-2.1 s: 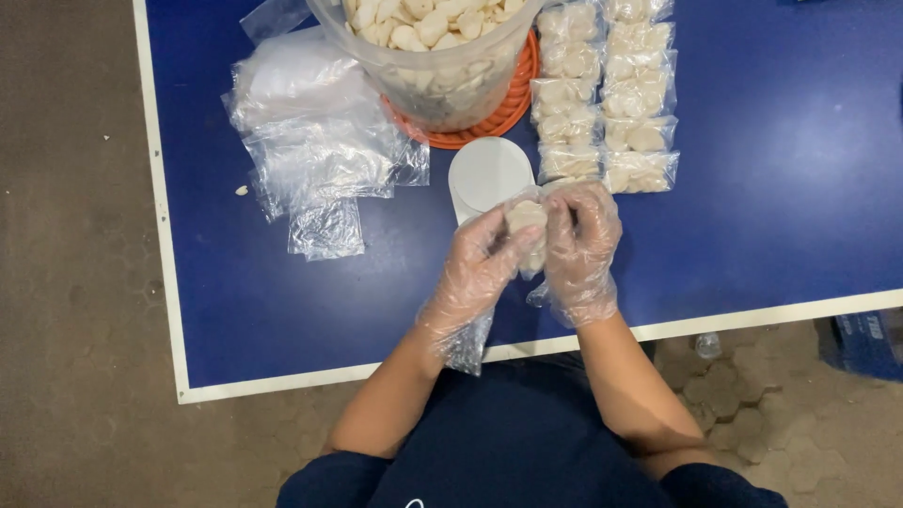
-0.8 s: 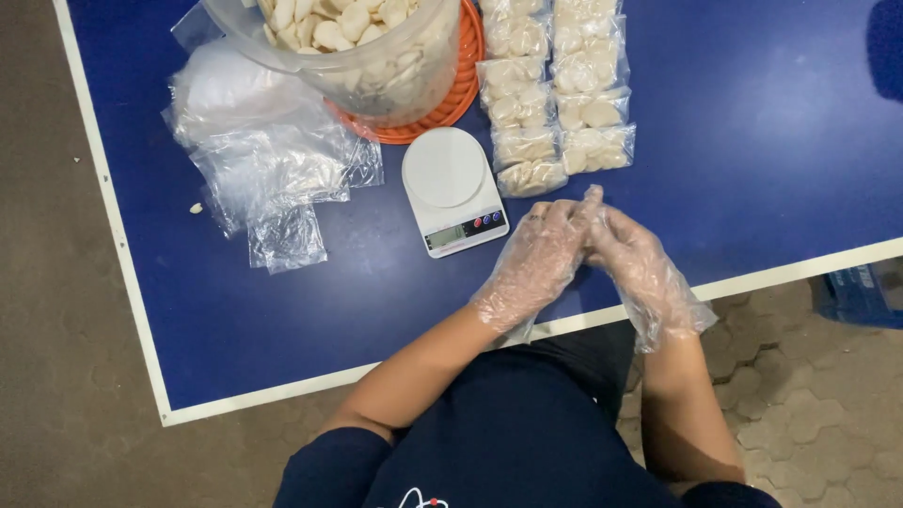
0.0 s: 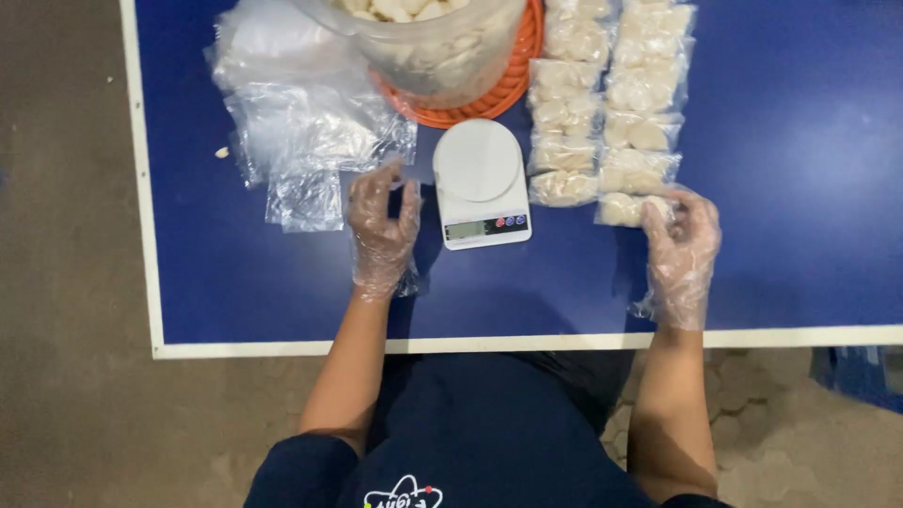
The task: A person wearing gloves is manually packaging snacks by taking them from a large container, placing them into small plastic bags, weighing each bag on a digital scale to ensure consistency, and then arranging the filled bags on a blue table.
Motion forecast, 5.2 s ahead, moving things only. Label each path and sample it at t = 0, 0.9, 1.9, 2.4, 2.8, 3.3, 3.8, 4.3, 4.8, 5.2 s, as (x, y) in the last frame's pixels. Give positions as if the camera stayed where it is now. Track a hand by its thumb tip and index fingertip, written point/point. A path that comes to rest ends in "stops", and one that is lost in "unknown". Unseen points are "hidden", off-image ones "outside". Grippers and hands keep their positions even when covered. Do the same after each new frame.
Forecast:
small clear plastic bag for crackers: hidden hidden hidden hidden (255, 152) (403, 206) (443, 216) (440, 209) (441, 183) (454, 175)
empty clear plastic bag: hidden hidden hidden hidden (260, 154) (404, 205) (432, 234) (404, 237) (445, 203) (350, 175)
left hand: (415, 181)/(405, 164) (277, 159)/(247, 157) (251, 153)/(236, 140) (245, 155)/(232, 144) (247, 141)/(183, 137) (425, 215)/(411, 175) (412, 185)/(410, 185) (384, 179)/(385, 186) (431, 200)/(427, 177) (272, 145)/(287, 126)
right hand: (644, 207)/(667, 194) (688, 214)/(700, 198) (690, 221)/(698, 206) (700, 220)/(705, 207) (689, 233)/(693, 226) (446, 249)/(489, 171) (488, 152)/(495, 147) (476, 177)/(489, 162) (463, 173)/(461, 162) (498, 168)/(501, 152)

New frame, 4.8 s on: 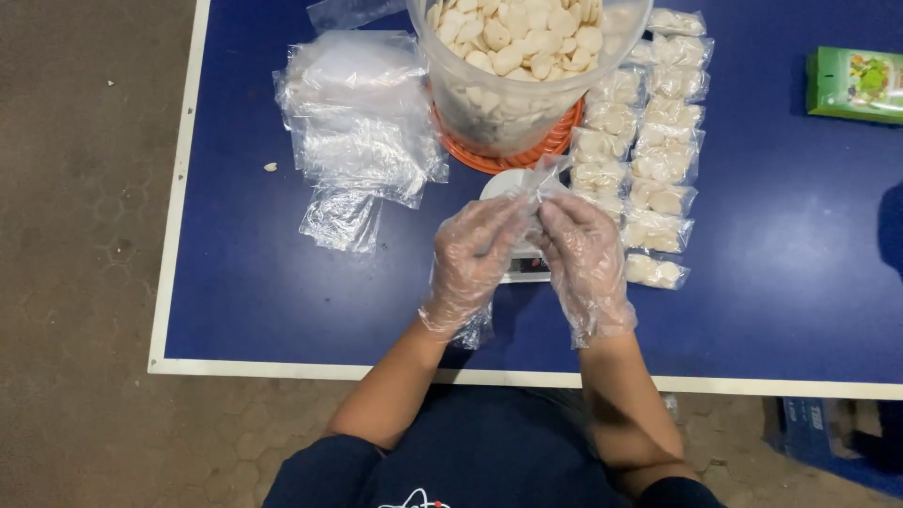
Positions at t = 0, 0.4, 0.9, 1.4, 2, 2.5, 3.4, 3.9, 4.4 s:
small clear plastic bag for crackers: (528, 212) (528, 208) (600, 220) (620, 243) (614, 274) (585, 256) (541, 315) (556, 322) (560, 298)
empty clear plastic bag: (508, 233) (427, 198) (439, 211) stops
left hand: (530, 222)/(527, 203) (372, 161)/(383, 148) (386, 158)/(322, 134) (594, 260)/(594, 247) (554, 220)/(584, 254) (620, 191)/(619, 206) (561, 237)/(556, 272) (587, 296)/(577, 303) (563, 352)/(612, 295)
right hand: (541, 206)/(536, 197) (571, 205)/(574, 192) (632, 215)/(647, 201) (662, 212)/(699, 177) (677, 198)/(703, 173) (622, 215)/(628, 215) (561, 291)/(531, 294) (557, 363)/(529, 340) (569, 322)/(550, 306)

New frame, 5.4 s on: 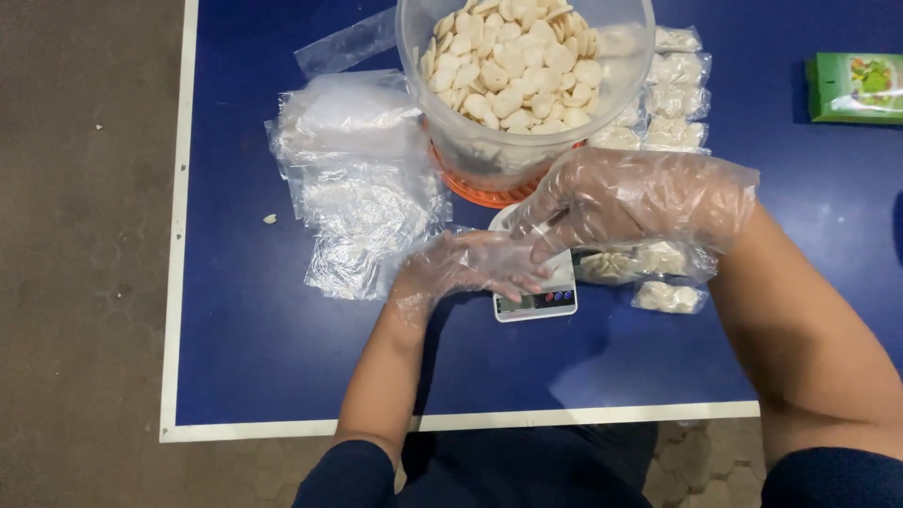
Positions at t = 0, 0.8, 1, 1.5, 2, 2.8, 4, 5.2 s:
small clear plastic bag for crackers: (511, 254) (503, 219) (500, 205) (467, 195) (477, 204) stops
left hand: (462, 244)/(532, 240) (521, 266)/(531, 226) (512, 243)/(513, 183) (498, 211)/(481, 164) (494, 205)/(490, 167) (502, 207)/(489, 172) (502, 205)/(493, 190) (501, 208)/(494, 188)
right hand: (522, 258)/(504, 254) (526, 171)/(513, 170) (535, 71)/(528, 54) (513, 96)/(514, 64) (515, 34)/(525, 35) (542, 62)/(530, 39) (537, 60)/(537, 73) (504, 75)/(492, 64)

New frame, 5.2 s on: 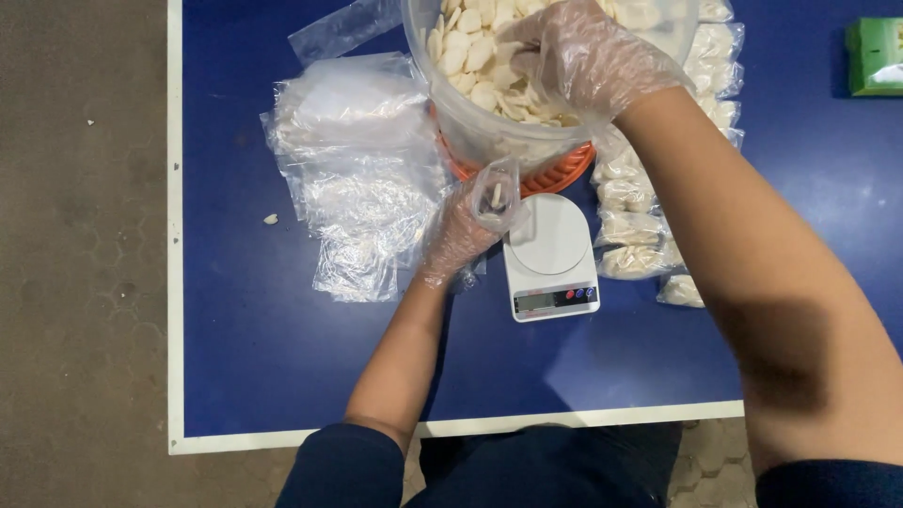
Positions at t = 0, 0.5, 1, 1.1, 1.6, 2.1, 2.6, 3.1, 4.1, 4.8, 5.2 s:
left hand: (518, 204)/(510, 184) (510, 192)/(507, 185) (518, 203)/(505, 183) (519, 201)/(505, 172) (521, 204)/(507, 180) (520, 201)/(509, 176) (518, 205)/(506, 176) (522, 207)/(506, 173) (523, 205)/(510, 164) (520, 206)/(502, 173) (518, 205)/(502, 166)
right hand: (520, 58)/(505, 46) outside (549, 70)/(547, 54) (536, 83)/(541, 76) (518, 99)/(506, 85) (520, 31)/(522, 25) (540, 99)/(526, 74) (517, 117)/(481, 88) (502, 152)/(501, 125) (496, 123)/(476, 111) (473, 40)/(496, 62)

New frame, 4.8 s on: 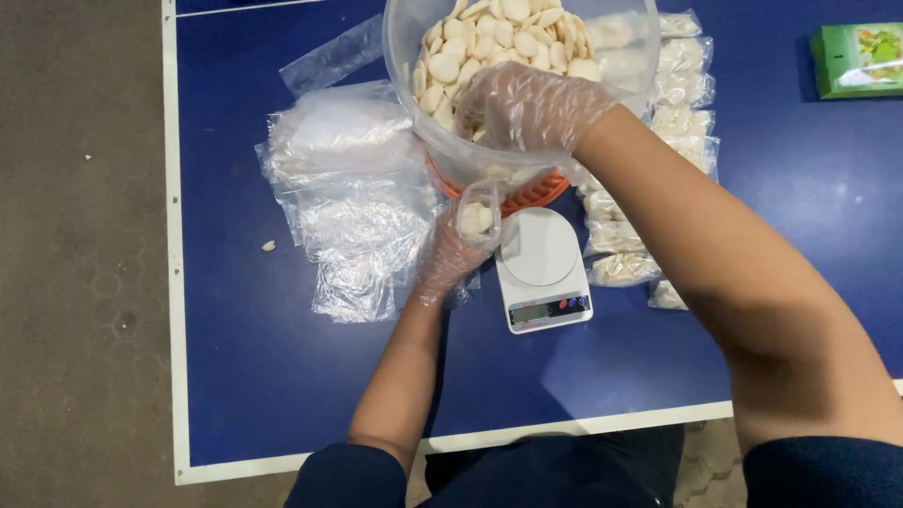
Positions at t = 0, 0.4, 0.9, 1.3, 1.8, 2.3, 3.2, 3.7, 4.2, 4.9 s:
small clear plastic bag for crackers: (478, 219) (479, 217) (479, 216) (482, 219) (480, 218) (477, 218) (476, 237) (477, 228) (480, 215) (482, 213)
left hand: (509, 222)/(490, 192) (507, 221)/(489, 185) (513, 221)/(491, 192) (508, 223)/(488, 192) (510, 227)/(494, 194) (509, 222)/(487, 199) (503, 221)/(482, 202) (511, 229)/(492, 203) (513, 223)/(486, 201) (519, 215)/(494, 212)
right hand: (480, 146)/(460, 135) (453, 72)/(477, 89) (518, 123)/(463, 93) (492, 81)/(474, 45) (498, 140)/(467, 106) (474, 102)/(471, 88) (458, 220)/(426, 191) (461, 215)/(446, 170) (502, 111)/(495, 15) (516, 49)/(502, 21)

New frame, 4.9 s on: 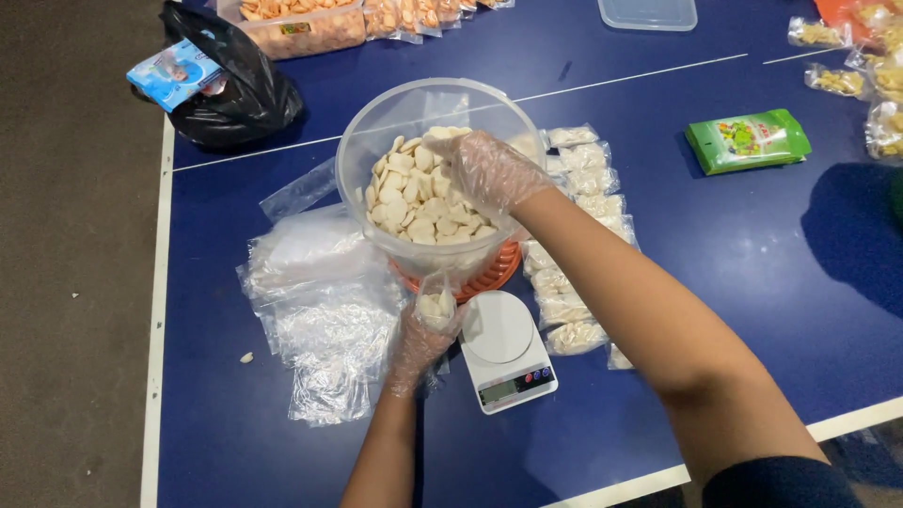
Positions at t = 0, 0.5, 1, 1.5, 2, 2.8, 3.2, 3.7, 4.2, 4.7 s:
small clear plastic bag for crackers: (436, 303) (447, 312) (518, 341) (597, 365) (611, 363) (615, 430) (574, 495) (592, 408) (610, 370) (569, 357)
left hand: (469, 301)/(446, 301) (476, 304)/(456, 296) (540, 374)/(538, 330) (544, 391)/(556, 285) (643, 373)/(625, 303) (620, 403)/(612, 326) (586, 456)/(613, 425) (610, 407)/(594, 352) (604, 417)/(552, 303) (576, 355)/(560, 326)
right hand: (444, 173)/(430, 154) (461, 276)/(448, 257) (553, 362)/(541, 335) (632, 354)/(620, 336) (629, 374)/(622, 343) (636, 441)/(608, 398) outside/(630, 473) (668, 448)/(642, 350) (619, 373)/(619, 359) (587, 401)/(595, 298)

